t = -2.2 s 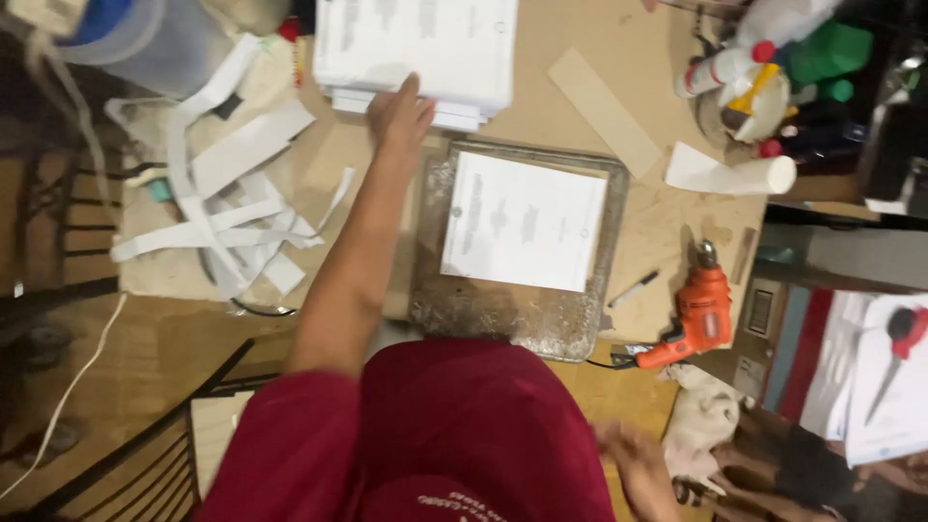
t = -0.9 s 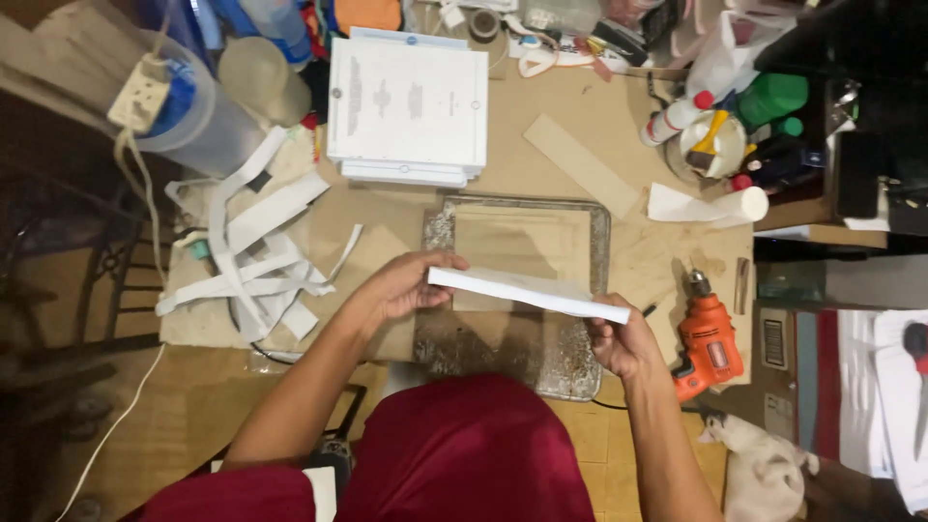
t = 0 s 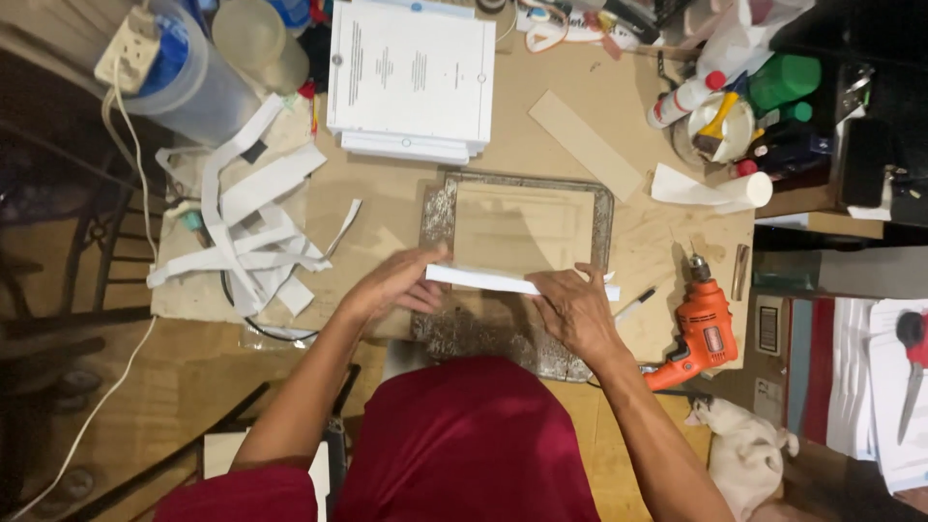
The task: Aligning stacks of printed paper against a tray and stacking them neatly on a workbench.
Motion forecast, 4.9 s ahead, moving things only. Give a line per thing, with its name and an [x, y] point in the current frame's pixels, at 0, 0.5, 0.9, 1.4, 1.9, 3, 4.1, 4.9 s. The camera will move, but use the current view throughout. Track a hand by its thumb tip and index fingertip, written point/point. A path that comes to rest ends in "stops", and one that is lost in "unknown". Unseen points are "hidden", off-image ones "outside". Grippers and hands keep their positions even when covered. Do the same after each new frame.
left hand: [445, 245]/[447, 254] [521, 290]/[514, 285] [514, 286]/[512, 276] [561, 303]/[560, 294] [588, 310]/[590, 306] [585, 310]/[608, 306] stops
right hand: [531, 295]/[526, 280] [529, 295]/[525, 279] [588, 301]/[587, 287] [589, 312]/[596, 296] [593, 318]/[606, 303] [606, 322]/[604, 318] [603, 328]/[604, 316] [589, 326]/[625, 291]

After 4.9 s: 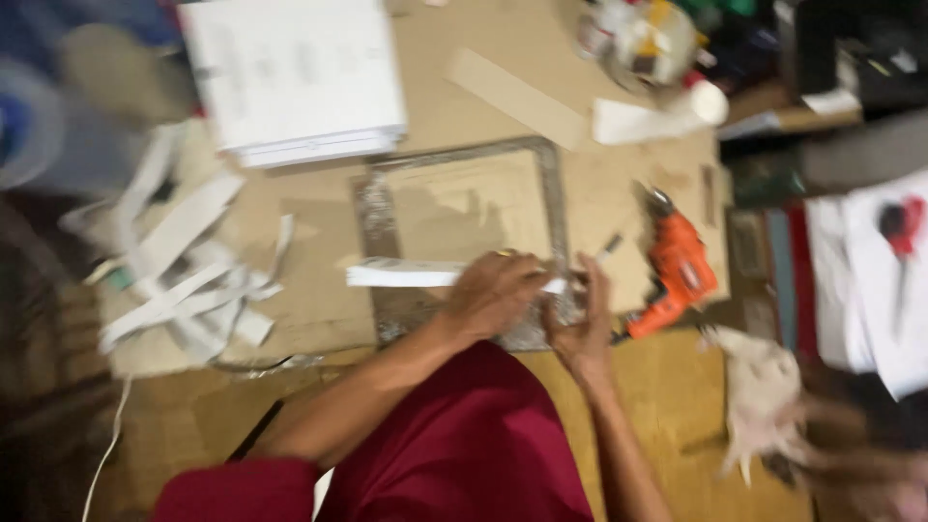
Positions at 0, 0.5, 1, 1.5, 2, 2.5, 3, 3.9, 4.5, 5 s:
white printed paper stack: [454, 276] [455, 284] [346, 93] [307, 71] stops
red and black scissors: [903, 254] [903, 254] [903, 254] [903, 254] [903, 254] [903, 254] outside outside outside outside
printed paper stack with blue stripe: [892, 290] [892, 290] [892, 290] [892, 290] [892, 290] [892, 290] [892, 290] [892, 290] [926, 348] [899, 295]
left hand: [536, 287]/[552, 281] [527, 313]/[549, 308] [278, 311]/[265, 274] [259, 406]/[254, 377] [304, 386]/[298, 356] [405, 320]/[408, 284] [749, 384]/[747, 355] [839, 256]/[809, 250] [845, 229]/[854, 190] [842, 232]/[861, 201]
right hand: [547, 299]/[575, 256] [541, 271]/[523, 275] [365, 193]/[373, 130] [323, 141]/[333, 140] [418, 242]/[403, 263] [621, 417]/[613, 410] [901, 330]/[908, 326] outside outside outside

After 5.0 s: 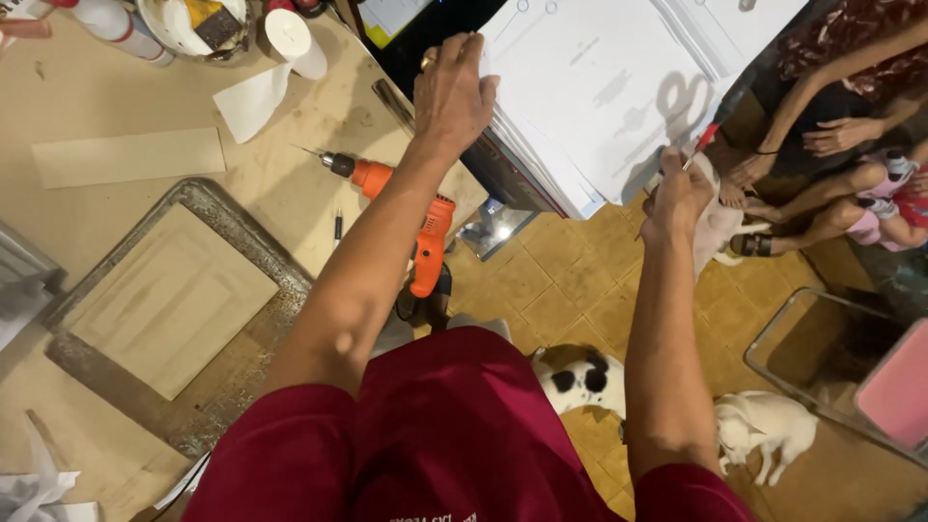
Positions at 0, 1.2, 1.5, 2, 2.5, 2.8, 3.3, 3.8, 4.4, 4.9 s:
red and black scissors: [696, 149] [722, 173] [717, 173] [691, 171] [692, 153] [677, 198] [456, 219] [390, 129] [338, 154] [338, 154]
printed paper stack with blue stripe: [616, 94] [622, 95] [619, 92] [607, 91] [607, 83] [454, 136] [190, 378] [209, 359] [223, 341] [209, 348]
left hand: [493, 79]/[478, 36] [514, 168]/[510, 153] [540, 171]/[531, 147] [585, 165]/[565, 144] [583, 115]/[555, 105] [428, 168]/[400, 157] [156, 387]/[136, 384] [154, 424]/[99, 414] [147, 409]/[160, 393] [141, 419]/[141, 401]
right hand: [672, 149]/[674, 165] [684, 164]/[691, 175] [674, 162]/[683, 172] [646, 173]/[673, 172] [662, 164]/[661, 174] [678, 224]/[658, 233] [473, 234]/[472, 225] [395, 150]/[411, 139] [262, 331]/[259, 319] [249, 334]/[241, 326]

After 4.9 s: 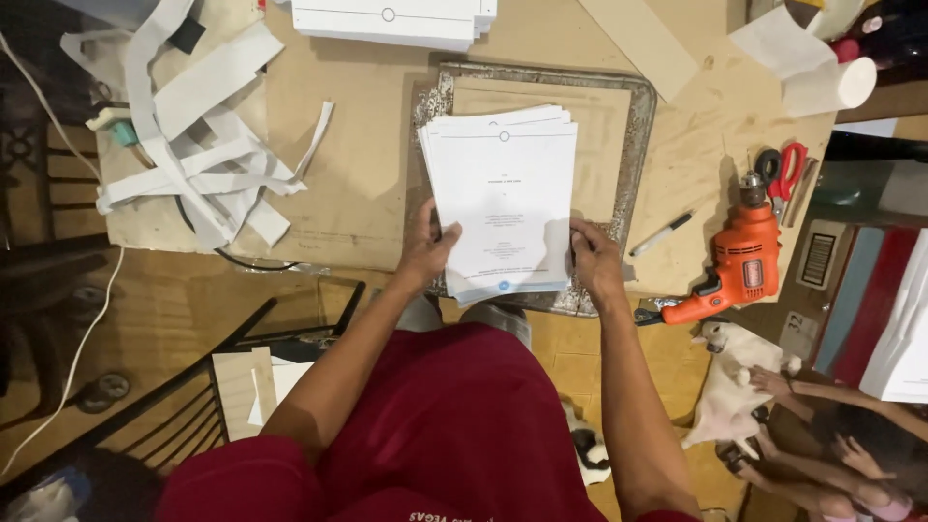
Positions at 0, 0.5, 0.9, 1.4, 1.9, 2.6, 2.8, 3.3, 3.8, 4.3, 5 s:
printed paper stack with blue stripe: [500, 203] [529, 229] [542, 270] [541, 244] [543, 246] [576, 266] [547, 254] [583, 210] [585, 180] [592, 178] [597, 150]
left hand: [461, 221]/[442, 197] [499, 272]/[481, 244] [475, 226]/[470, 217] [461, 229]/[457, 223] [473, 232]/[462, 223] [471, 216]/[466, 224] [488, 240]/[468, 229] [501, 200]/[491, 198] [505, 163]/[507, 103] [503, 164]/[514, 102] [511, 141]/[508, 97]
right hand: [577, 236]/[569, 221] [568, 271]/[570, 264] [590, 293]/[586, 283] [659, 291]/[651, 291] [604, 261]/[615, 264] [655, 305]/[660, 304] [607, 271]/[616, 270] [617, 242]/[625, 239] [615, 233]/[634, 213] [649, 226]/[692, 191] [635, 187]/[658, 169]

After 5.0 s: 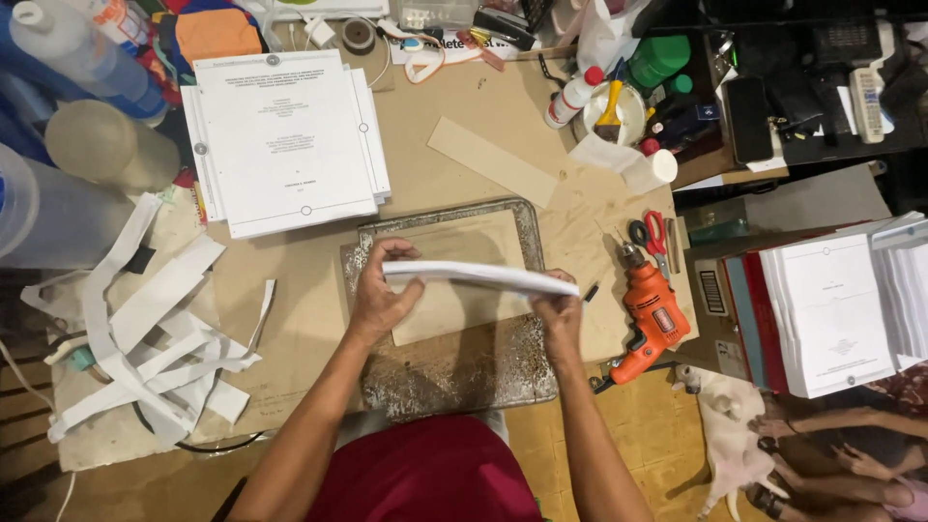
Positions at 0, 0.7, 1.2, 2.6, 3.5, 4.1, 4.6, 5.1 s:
printed paper stack with blue stripe: [480, 277] [457, 328] [458, 348] [495, 316] [439, 330] stops
printed paper stack with dark seal: [834, 312] [834, 312] [834, 312] [873, 304] outside [797, 366] [637, 336] [571, 318]
white paper band: hidden hidden hidden hidden [854, 352] [594, 335] [489, 336] [469, 319]
left hand: [423, 280]/[410, 250] [378, 311]/[375, 288] [408, 319]/[406, 301] [470, 333]/[439, 327] [796, 353]/[752, 319] [585, 349]/[580, 327] [486, 339]/[486, 330] [453, 323]/[466, 294]
right hand: [531, 287]/[544, 269] [519, 307]/[527, 294] [526, 298]/[538, 295] [872, 311]/[885, 318] [904, 358]/[895, 348] [610, 350]/[612, 319] [512, 354]/[516, 333] [494, 339]/[496, 313]

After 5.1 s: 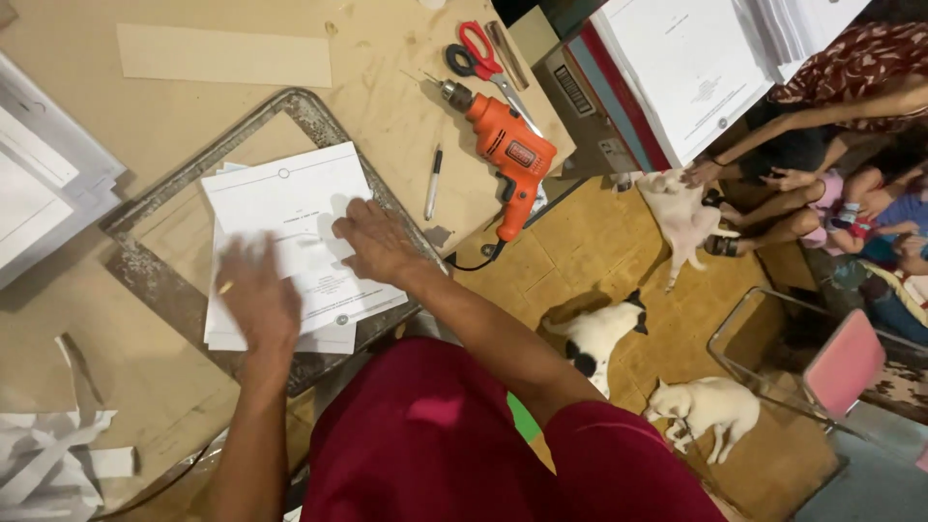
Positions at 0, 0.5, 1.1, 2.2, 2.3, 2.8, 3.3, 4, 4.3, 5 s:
printed paper stack with dark seal: [304, 239] [293, 241] [279, 254] [286, 247] [287, 249] outside hidden hidden outside [175, 358]
white paper band: [307, 254] [327, 241] [385, 208] [351, 214] [349, 201] [409, 163] [312, 53] outside outside outside
left hand: [282, 271]/[272, 234] [321, 255]/[317, 232] [279, 252]/[287, 227] [315, 307]/[259, 305] [307, 312]/[260, 302] [175, 356]/[146, 343] outside outside outside [269, 327]/[255, 300]
right hand: [347, 260]/[337, 232] [342, 248]/[331, 225] [375, 227]/[367, 211] [371, 227]/[372, 226] [376, 221]/[378, 219] [396, 179]/[393, 189] [281, 60]/[283, 83] outside outside [324, 268]/[328, 247]

